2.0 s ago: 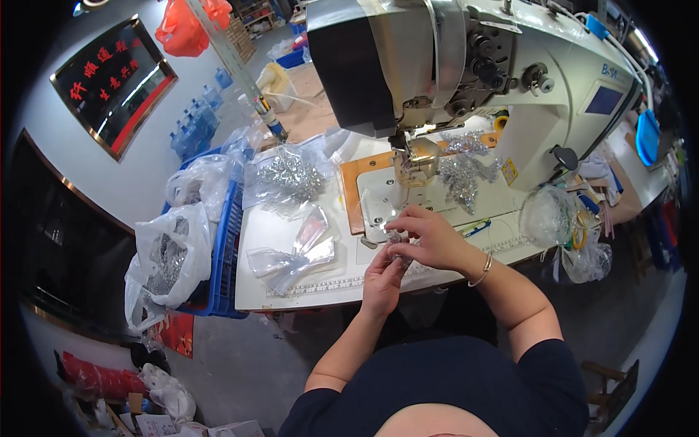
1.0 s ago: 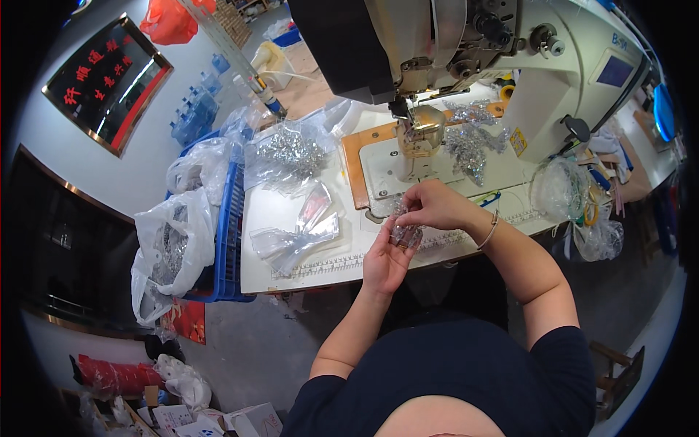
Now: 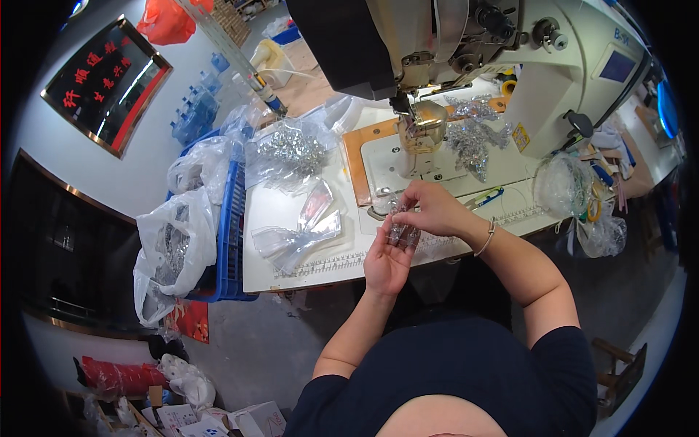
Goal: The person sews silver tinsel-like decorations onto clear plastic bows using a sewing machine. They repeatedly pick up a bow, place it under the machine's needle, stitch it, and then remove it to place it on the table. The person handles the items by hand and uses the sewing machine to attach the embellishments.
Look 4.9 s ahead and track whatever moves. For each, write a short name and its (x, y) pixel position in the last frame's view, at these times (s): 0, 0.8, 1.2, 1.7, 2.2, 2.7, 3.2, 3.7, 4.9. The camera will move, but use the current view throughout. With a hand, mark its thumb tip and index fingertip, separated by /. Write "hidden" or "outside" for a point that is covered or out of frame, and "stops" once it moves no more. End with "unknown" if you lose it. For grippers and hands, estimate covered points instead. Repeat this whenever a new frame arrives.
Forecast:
clear plastic bow with silver decoration: (403, 227) (399, 230) (395, 228) (390, 223) (389, 226) (393, 225) (399, 227) (394, 230) (391, 235)
left hand: (377, 229)/(394, 213) (399, 239)/(391, 223) (395, 234)/(385, 219) (385, 228)/(370, 217) (390, 231)/(377, 218) (395, 230)/(385, 218) (377, 233)/(388, 216) (372, 245)/(382, 219) (394, 239)/(389, 224)
right hand: (396, 220)/(407, 211) (402, 233)/(407, 226) (409, 234)/(411, 217) (412, 231)/(407, 192) (405, 229)/(412, 221) (407, 232)/(408, 223) (409, 229)/(413, 224) (406, 238)/(411, 232) (413, 236)/(407, 214)

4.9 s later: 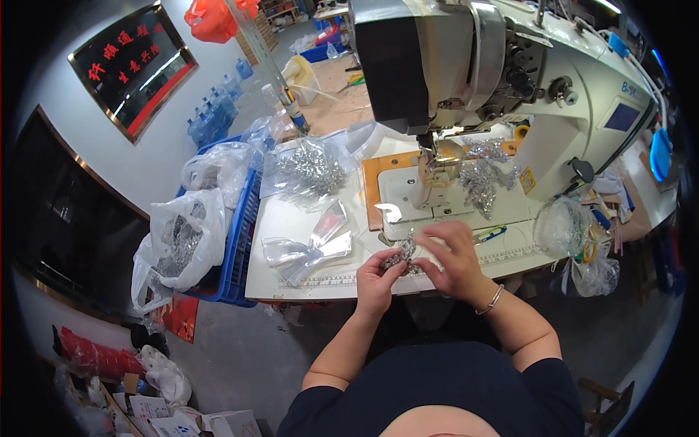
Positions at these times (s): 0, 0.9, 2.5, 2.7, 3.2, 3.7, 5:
clear plastic bow with silver decoration: (401, 259) (408, 268) (428, 256) (434, 245) (430, 204) (437, 179) (437, 167)
left hand: (402, 264)/(399, 250) (405, 289)/(419, 286) (417, 268)/(428, 234) (427, 258)/(440, 223) (429, 206)/(419, 188) (437, 177)/(427, 165) (422, 157)/(422, 143)
right hand: (421, 262)/(420, 240) (423, 301)/(421, 271) (440, 249)/(440, 250) (445, 240)/(445, 238) (444, 198)/(446, 199) (456, 167)/(455, 175) (448, 147)/(454, 155)

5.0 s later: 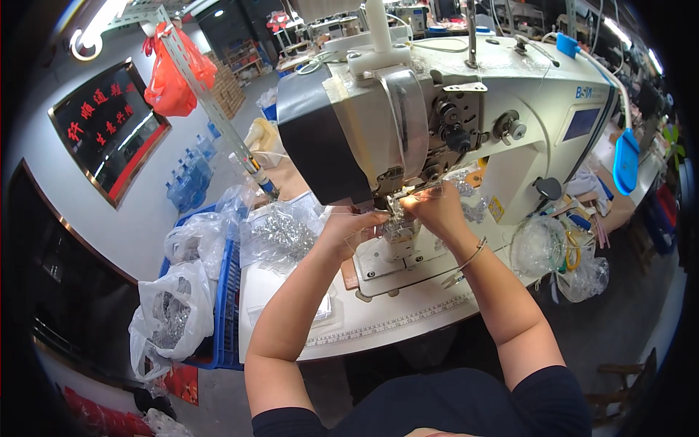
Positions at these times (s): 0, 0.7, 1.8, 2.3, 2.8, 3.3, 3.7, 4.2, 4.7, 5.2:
clear plastic bow with silver decoration: (399, 222) (396, 218) (393, 237) (391, 304) (399, 305) stops
blue and yellow thread snips: (466, 276) (466, 276) (466, 276) (455, 274) (431, 302) (426, 301) (434, 298) (433, 308) (422, 308) (423, 308)
left hand: (383, 216)/(381, 200) (380, 216)/(381, 199) (380, 241)/(382, 224) (380, 313)/(376, 295) (391, 316)/(383, 300) (394, 320)/(385, 303) (397, 322)/(388, 306) (392, 331)/(402, 329) (399, 334)/(407, 330) (405, 334)/(413, 330)
right hand: (407, 200)/(415, 206) (404, 201)/(410, 195) (415, 222)/(417, 219) (474, 278)/(466, 270) (431, 310)/(430, 291) (422, 309)/(422, 296) (437, 301)/(439, 290) (440, 315)/(437, 303) (430, 314)/(428, 301) (428, 313)/(427, 302)

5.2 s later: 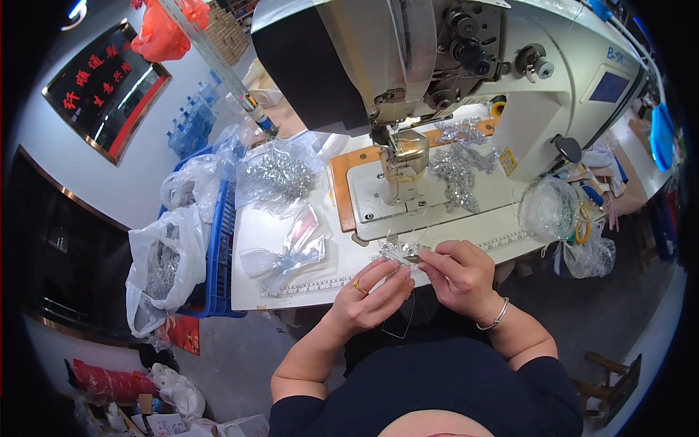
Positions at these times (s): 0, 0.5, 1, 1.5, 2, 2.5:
clear plastic bow with silver decoration: (394, 253) (370, 244) (396, 268) (407, 268) (411, 280) (397, 273)
blue and yellow thread snips: (422, 259) (465, 231) (492, 224) stops
left hand: (400, 286)/(409, 282) (368, 261)/(359, 235) (408, 284)/(383, 249) (389, 278)/(387, 250) (388, 282)/(385, 264) (380, 278)/(375, 257)
right hand: (427, 266)/(427, 252) (459, 238)/(465, 222) (400, 309)/(400, 247) (425, 269)/(414, 262) (430, 282)/(420, 273) (416, 273)/(408, 265)

